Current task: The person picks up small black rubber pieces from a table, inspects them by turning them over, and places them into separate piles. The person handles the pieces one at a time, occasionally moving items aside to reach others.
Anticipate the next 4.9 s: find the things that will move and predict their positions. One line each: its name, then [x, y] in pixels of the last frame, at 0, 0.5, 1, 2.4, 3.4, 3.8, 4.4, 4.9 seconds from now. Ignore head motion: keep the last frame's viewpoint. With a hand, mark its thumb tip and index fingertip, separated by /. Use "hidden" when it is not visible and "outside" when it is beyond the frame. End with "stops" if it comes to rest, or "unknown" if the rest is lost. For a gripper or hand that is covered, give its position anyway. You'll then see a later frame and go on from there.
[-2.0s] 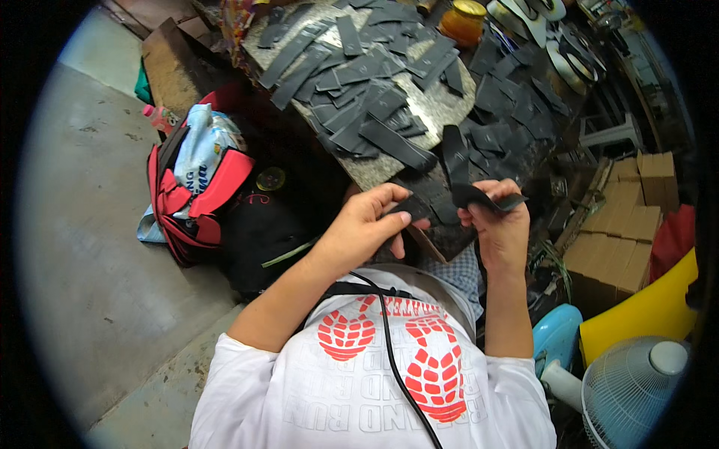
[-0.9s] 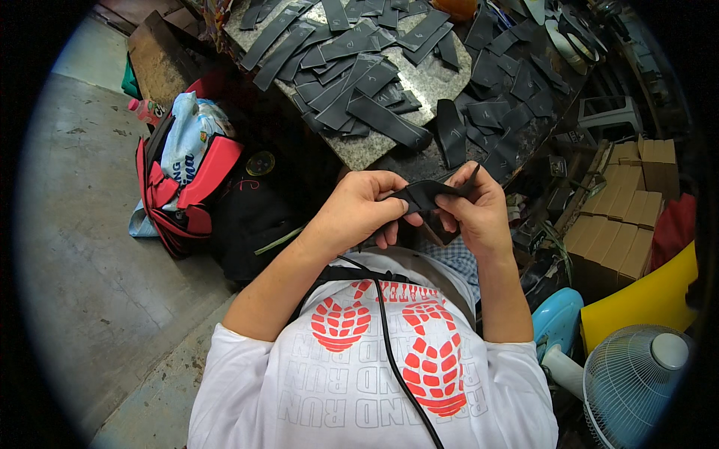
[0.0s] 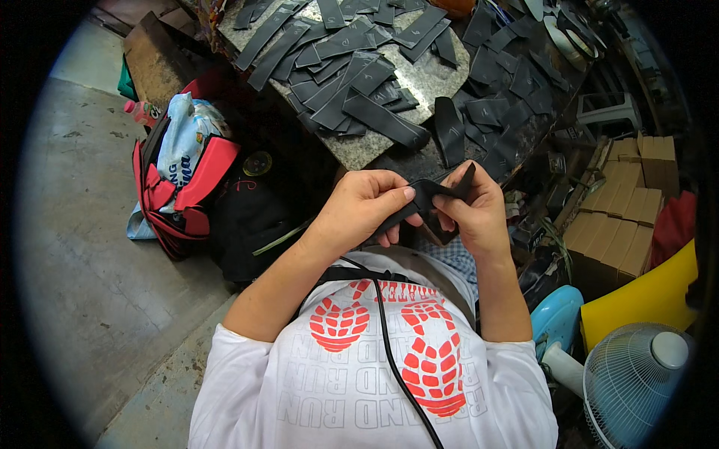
black rubber strip: [395, 216] [397, 206] [398, 205] [431, 206] [414, 194] [425, 197] [426, 198] [399, 198]
wide black rubber piece: [445, 189] [445, 189] [454, 203] [484, 195] stops
wide black rubber piece: hidden hidden hidden [508, 146] [508, 146] [508, 146] [516, 154] [530, 144]
left hand: [410, 189]/[413, 199] [415, 204]/[415, 202] [416, 206]/[416, 208] [424, 203]/[435, 187] [421, 216]/[436, 199] [415, 217]/[438, 198] [427, 213]/[437, 198] [486, 115]/[489, 110]
right hand: [433, 200]/[453, 186] [433, 201]/[453, 185] [428, 215]/[451, 150] [484, 204]/[518, 170] [494, 194]/[504, 171] [507, 153]/[524, 128] [506, 152]/[516, 137] [519, 148]/[534, 128]

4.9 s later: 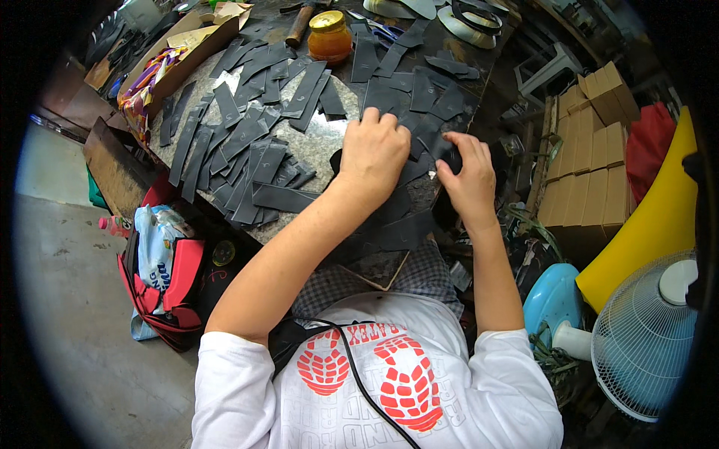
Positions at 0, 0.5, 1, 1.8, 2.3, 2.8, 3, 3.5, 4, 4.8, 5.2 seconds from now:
black rubber strip: [285, 199] [285, 199] [285, 199] [285, 199] [285, 199] [313, 216] [308, 252] [311, 262] [315, 268] [321, 266] [352, 251]
wide black rubber piece: [448, 155] [426, 159] [423, 157] [410, 194] [391, 227] [413, 197] [403, 182] [379, 185] [368, 204] [368, 209] [393, 234]
left hand: [393, 147]/[395, 141] [387, 158]/[389, 148] [398, 219]/[393, 206] [390, 239]/[373, 199] [346, 250]/[330, 244] [330, 220]/[324, 199] [320, 221]/[327, 210] [327, 237]/[337, 224] [333, 240]/[340, 230] [342, 232]/[348, 234] [363, 250]/[363, 244]
right hand: [441, 163]/[448, 136] [423, 172]/[427, 150] [419, 171]/[427, 141] [429, 197]/[462, 132] [404, 228]/[403, 214] [412, 205]/[432, 185] [399, 199]/[407, 173] [373, 198]/[376, 186] [365, 213]/[370, 200] [362, 225]/[369, 205] [375, 251]/[390, 219]

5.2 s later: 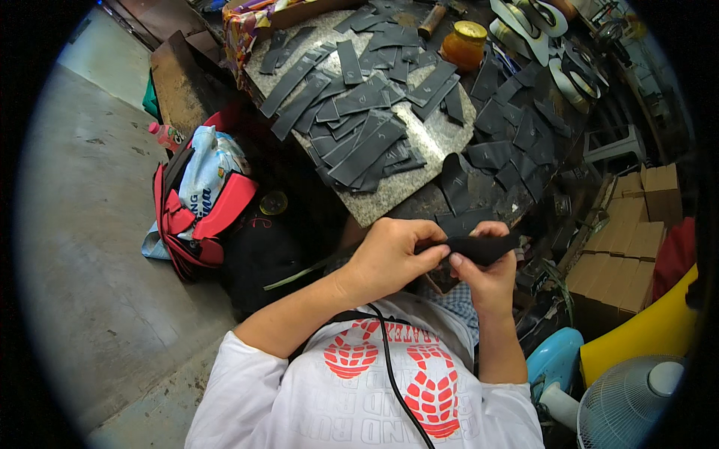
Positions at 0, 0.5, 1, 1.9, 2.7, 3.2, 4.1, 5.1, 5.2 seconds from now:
black rubber strip: [433, 249] [427, 275] [449, 251] hidden hidden [427, 245] stops
wide black rubber piece: [483, 247] [475, 272] [492, 254] [476, 250] stops
wide black rubber piece: [535, 182] [535, 182] [535, 182] [514, 199] [480, 235] [506, 211] [541, 214] [489, 209] [489, 209]
black rubber strip: hidden hidden hidden hidden hidden hidden [398, 33] [422, 190] [421, 192]
left hand: [442, 251]/[441, 245] [433, 282]/[430, 275] [439, 258]/[445, 244] [451, 250]/[465, 219] [454, 246]/[457, 228] [398, 101]/[391, 92] [384, 23]/[390, 23] [425, 189]/[409, 124] [421, 190]/[408, 127]
right hand: [451, 256]/[473, 232] [448, 287]/[459, 253] [485, 257]/[492, 240] [529, 196]/[531, 180] [494, 240]/[515, 197] [506, 214]/[515, 204] [542, 222]/[552, 206] [486, 216]/[513, 167] [490, 216]/[516, 170]

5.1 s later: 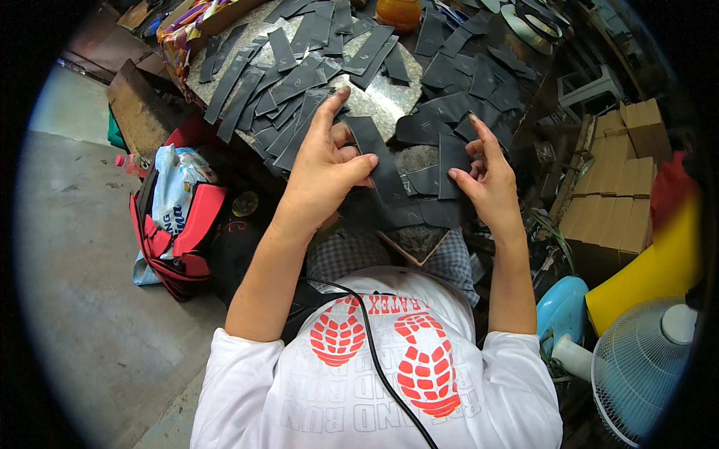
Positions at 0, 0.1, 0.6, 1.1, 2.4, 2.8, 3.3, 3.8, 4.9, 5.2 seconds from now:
wide black rubber piece: [453, 166] [453, 166] [452, 168] [472, 176] [411, 227] [409, 232] [415, 254] [415, 250] [492, 176] [487, 168]
black rubber strip: [374, 159] [372, 162] [373, 167] [387, 148] [391, 144] [389, 148] [409, 195] [429, 210] [321, 36] [317, 35]
left hand: [375, 159]/[348, 95] [371, 160]/[348, 99] [367, 173]/[376, 148] [383, 168]/[393, 138] [381, 165]/[394, 134] [392, 192]/[396, 138] [403, 223]/[406, 165] [420, 231]/[431, 187] [311, 27]/[321, 19] [327, 31]/[310, 20]
right hand: [454, 174]/[473, 118] [458, 173]/[478, 120] [470, 165]/[477, 148] [478, 157]/[492, 137] [413, 199]/[437, 186] [409, 202]/[429, 186] [409, 222]/[418, 226] [419, 230]/[413, 219] [489, 186]/[490, 149] [481, 179]/[480, 143]

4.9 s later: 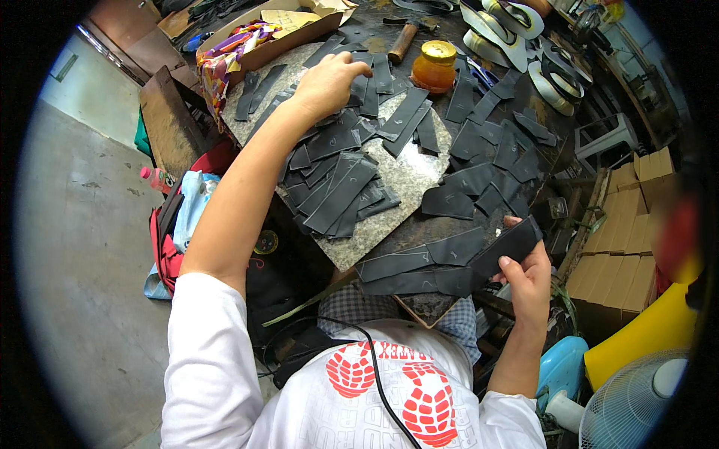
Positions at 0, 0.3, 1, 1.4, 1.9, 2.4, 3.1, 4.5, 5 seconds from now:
wide black rubber piece: [506, 249] [501, 242] [481, 234] [499, 246] [470, 272] [460, 303] [453, 268] [451, 245] [493, 225]
black rubber strip: [360, 70] [361, 67] [351, 59] [378, 159] [395, 231] [416, 298] [385, 300] [403, 292] [429, 307]
left hand: [348, 79]/[359, 71] [363, 84]/[347, 70] [349, 55]/[341, 49] [378, 161]/[350, 104] [407, 243]/[368, 176] [419, 306]/[428, 281] [409, 280]/[417, 271] [412, 262]/[415, 266] [442, 283]/[447, 264]
right hand: [501, 259]/[506, 223] [494, 253]/[497, 218] [481, 240]/[480, 221] [501, 245]/[499, 223] [459, 281]/[468, 244] [457, 309]/[465, 280] [443, 267]/[450, 251] [449, 264]/[447, 241] [483, 240]/[488, 206]

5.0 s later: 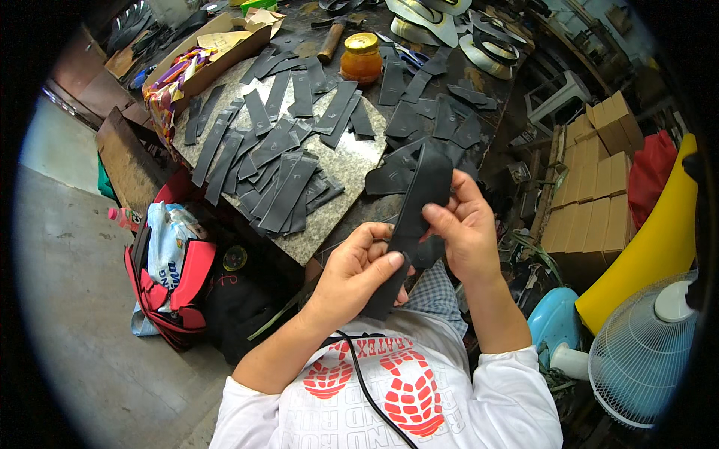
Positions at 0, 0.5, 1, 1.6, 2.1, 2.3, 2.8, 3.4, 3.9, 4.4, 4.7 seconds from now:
wide black rubber piece: [429, 185] [471, 132] [437, 66] [442, 70] stops
black rubber strip: [390, 281] [450, 218] [414, 88] [420, 95] stops
wide black rubber piece: [472, 97] [472, 97] [472, 97] [472, 97] [467, 86] [468, 87] [475, 83] [414, 141] [332, 216] [305, 224] [312, 204]
left hand: [398, 255]/[401, 237] [392, 274]/[392, 244] [371, 270]/[372, 244] [369, 268]/[369, 242] [379, 267]/[379, 251] [378, 269]/[378, 253] [377, 267]/[379, 254] [368, 244]/[368, 221] [366, 221]/[358, 213] [346, 234]/[342, 231] [273, 148]/[268, 147]
right hand: [428, 206]/[429, 173] [462, 150]/[470, 117] [434, 65]/[449, 64] [451, 78]/[470, 72] [467, 114]/[469, 107] [468, 107]/[471, 103] [487, 92]/[481, 91] [447, 134]/[444, 134] [407, 176]/[397, 185] [370, 221]/[371, 206] [396, 200]/[401, 187]

